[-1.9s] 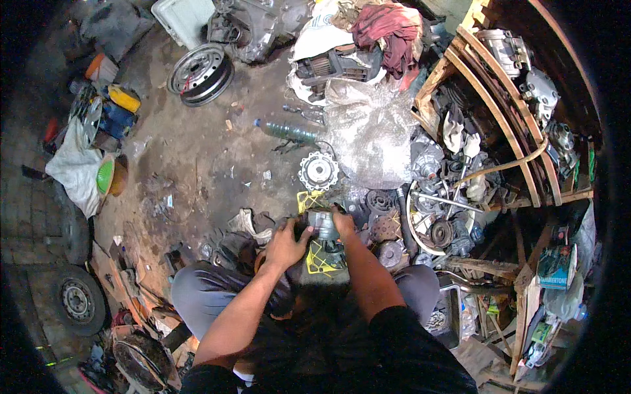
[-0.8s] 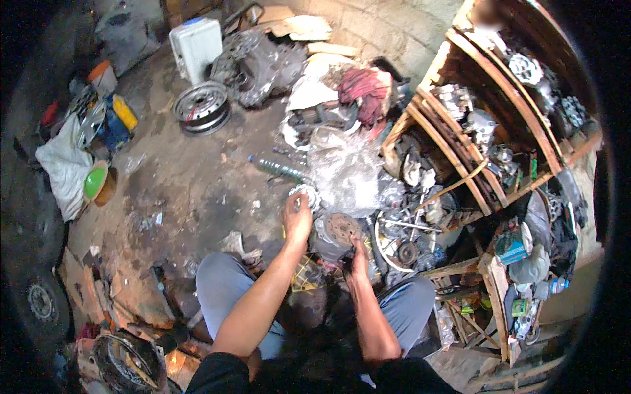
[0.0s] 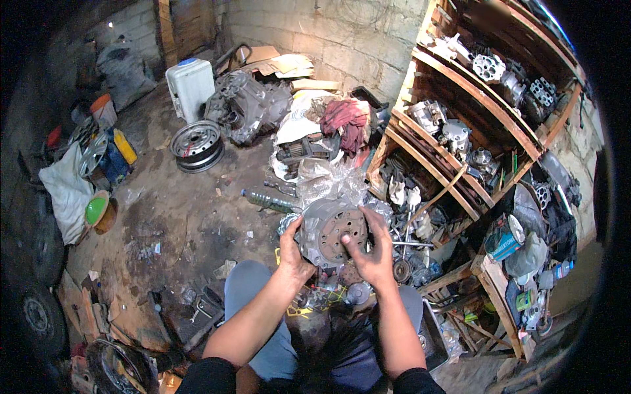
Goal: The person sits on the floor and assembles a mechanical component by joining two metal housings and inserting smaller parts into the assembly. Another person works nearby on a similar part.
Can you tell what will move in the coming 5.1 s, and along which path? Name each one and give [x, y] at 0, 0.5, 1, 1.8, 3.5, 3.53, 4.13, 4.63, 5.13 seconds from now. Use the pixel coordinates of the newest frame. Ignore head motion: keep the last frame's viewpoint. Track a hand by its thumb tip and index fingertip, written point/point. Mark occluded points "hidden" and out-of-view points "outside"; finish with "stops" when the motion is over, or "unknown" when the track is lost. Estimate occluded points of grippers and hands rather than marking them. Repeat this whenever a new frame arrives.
cylindrical metal compressor housing with rusty valve plate and shaft: [331, 232] [316, 234] [316, 233] [317, 231] [318, 227] [319, 227] [320, 225] [320, 226] [316, 230]
left hand: [299, 217]/[323, 213] [285, 217]/[309, 212] [285, 216]/[303, 214] [282, 215]/[303, 215] [286, 213]/[298, 211] [287, 212]/[298, 211] [289, 215]/[293, 213] [292, 215]/[294, 214] [286, 214]/[296, 214]
right hand: [345, 239]/[362, 209] [315, 265]/[346, 209] [318, 264]/[348, 211] [358, 231]/[354, 217] [318, 250]/[355, 213] [318, 249]/[355, 213] [325, 252]/[358, 220] [326, 250]/[356, 224] [352, 232]/[354, 221]

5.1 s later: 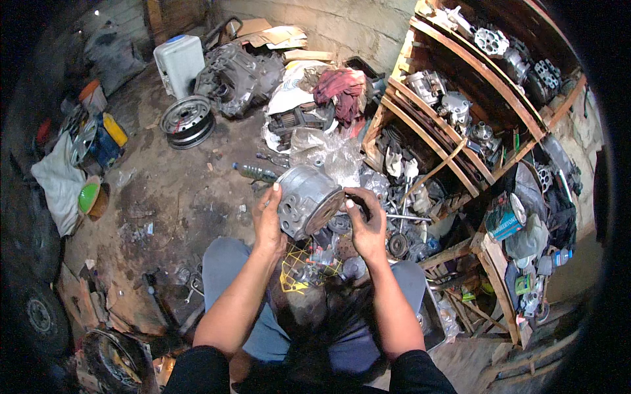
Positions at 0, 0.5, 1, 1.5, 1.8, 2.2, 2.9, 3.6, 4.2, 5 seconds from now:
cylindrical metal compressor housing with rusty valve plate and shaft: [309, 201] [312, 213] [315, 215] [319, 213] [323, 215] [328, 213] [325, 214] [331, 212] [341, 210] [252, 176]
left hand: [276, 185]/[288, 185] [279, 193]/[299, 193] [288, 201]/[307, 199] [293, 202]/[312, 197] [296, 202]/[318, 198] [296, 197]/[319, 196] [299, 204]/[319, 197] [304, 205]/[325, 198] [321, 192]/[322, 192] [230, 172]/[234, 163]
right hand: [347, 204]/[349, 192] [342, 206]/[348, 192] [342, 207]/[347, 178] [342, 204]/[347, 180] [319, 224]/[350, 180] [351, 209]/[386, 169] [338, 207]/[349, 182] [339, 204]/[347, 183] [355, 201]/[357, 193] [375, 178]/[377, 171]

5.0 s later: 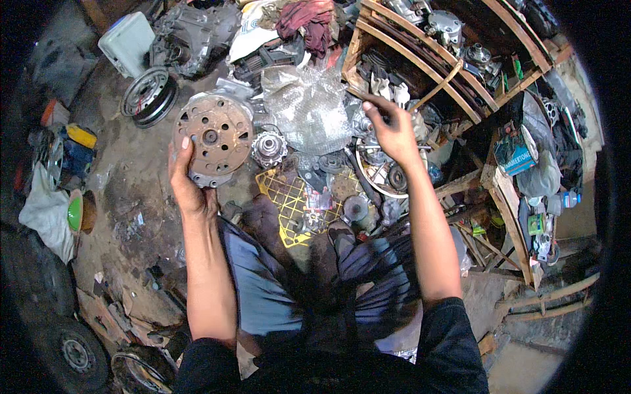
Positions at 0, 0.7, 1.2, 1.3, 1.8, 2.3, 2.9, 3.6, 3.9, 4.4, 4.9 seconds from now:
cylindrical metal compressor housing with rusty valve plate and shaft: [213, 138] [248, 157] [266, 153] [268, 159] [294, 172] [324, 133] [363, 151] [325, 125] [291, 122] [273, 136] [277, 134]
round metal compressor end cover: [355, 208] [357, 203] [371, 146] [372, 124] [504, 274] [462, 138] [486, 142] [559, 106] [565, 177] [339, 156] [345, 147]
left hand: [184, 143]/[190, 129] [227, 152]/[224, 145] [244, 151]/[231, 136] [243, 159]/[230, 139] [261, 179]/[242, 146] [268, 140]/[272, 119] [322, 130]/[318, 99] [271, 125]/[311, 101] [229, 133]/[256, 98] [225, 145]/[216, 104] [252, 142]/[223, 104]
right hand: [365, 109]/[366, 101] [341, 208]/[365, 198] [363, 142]/[369, 140] [388, 116]/[365, 107] [461, 164]/[417, 98] [442, 136]/[410, 86] [468, 142]/[442, 93] [474, 84]/[430, 38] [470, 129]/[414, 40] [424, 120]/[375, 45] [424, 116]/[379, 48]

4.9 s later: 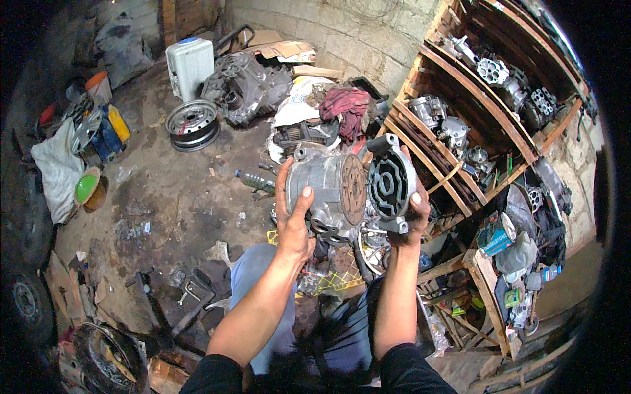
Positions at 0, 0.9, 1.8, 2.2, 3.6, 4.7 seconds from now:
cylindrical metal compressor housing with rusty valve plate and shaft: [325, 192] [330, 194] [325, 193] [326, 194] [342, 203] [350, 204]
round metal compressor end cover: [390, 184] [390, 187] [367, 189] [368, 189] [365, 196] [374, 201]
left hand: [312, 191]/[291, 161] [322, 192]/[296, 163] [323, 192]/[294, 163] [326, 193]/[295, 163] [317, 186]/[326, 172] [323, 189]/[334, 172]
right hand: [417, 195]/[399, 151] [418, 198]/[399, 156] [364, 211]/[376, 165] [361, 212]/[375, 166] [367, 192]/[365, 165] [487, 103]/[464, 66]

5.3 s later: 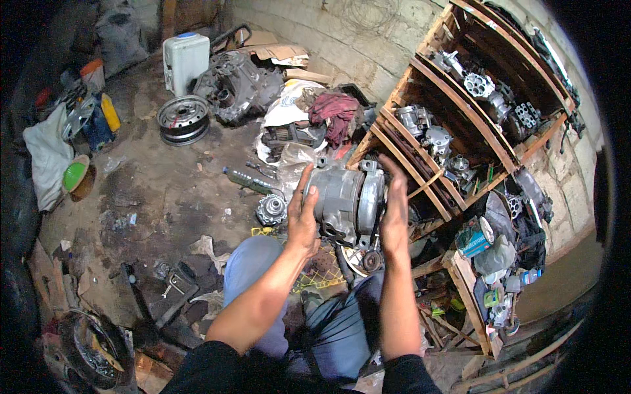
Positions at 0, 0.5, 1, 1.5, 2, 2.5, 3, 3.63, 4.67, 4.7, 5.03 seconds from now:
cylindrical metal compressor housing with rusty valve plate and shaft: [335, 200] [338, 202] [337, 201] [330, 201] [328, 198] [335, 207] [339, 207] [332, 213] [346, 215] [347, 215] [337, 216]
round metal compressor end cover: [371, 202] [368, 203] [364, 203] [356, 203] [363, 199] [362, 209] [356, 216] [337, 219] [360, 227] [360, 229] [349, 238]
left hand: [315, 188]/[310, 167] [321, 195]/[314, 168] [322, 194]/[317, 168] [315, 191]/[311, 167] [305, 182]/[306, 165] [315, 187]/[323, 170] [321, 183]/[327, 174] [314, 196]/[312, 208] [305, 199]/[334, 193] [303, 199]/[333, 194] [338, 207]/[347, 199]
right hand: [399, 178]/[386, 156] [378, 206]/[369, 177] [375, 200]/[361, 176] [370, 198]/[364, 173] [438, 183]/[422, 145] [432, 181]/[417, 156] [376, 210]/[353, 204] [359, 214]/[338, 209] [336, 237]/[389, 205] [342, 238]/[394, 206] [390, 221]/[406, 205]

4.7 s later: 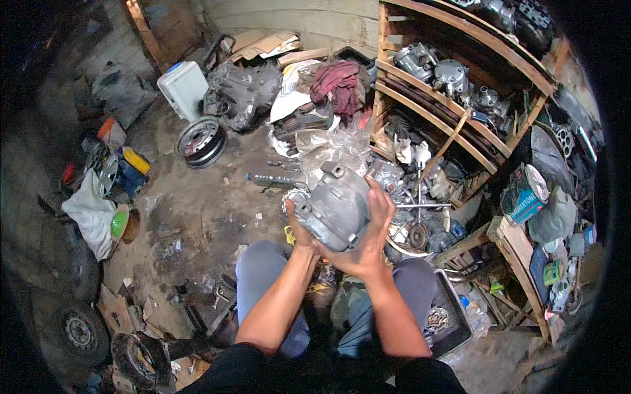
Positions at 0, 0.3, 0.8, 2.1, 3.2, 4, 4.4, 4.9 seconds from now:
cylindrical metal compressor housing with rusty valve plate and shaft: [333, 207] [339, 204] [326, 206] [318, 244] [336, 261] [326, 274] [325, 275] [324, 280]
round metal compressor end cover: [353, 220] [358, 226] [334, 235] hidden hidden hidden hidden hidden
left hand: [283, 199]/[328, 181] [335, 195]/[349, 181] [301, 194]/[317, 180] [294, 232]/[300, 225] [326, 252]/[331, 257] [321, 257]/[315, 265] [315, 259]/[310, 272] [311, 264]/[310, 277]
right hand: [324, 237]/[375, 188] [378, 208]/[405, 178] [368, 203]/[356, 187] [333, 249]/[327, 226] [344, 256]/[347, 258] [332, 266]/[334, 260] [332, 268]/[334, 260] [335, 267]/[333, 272]

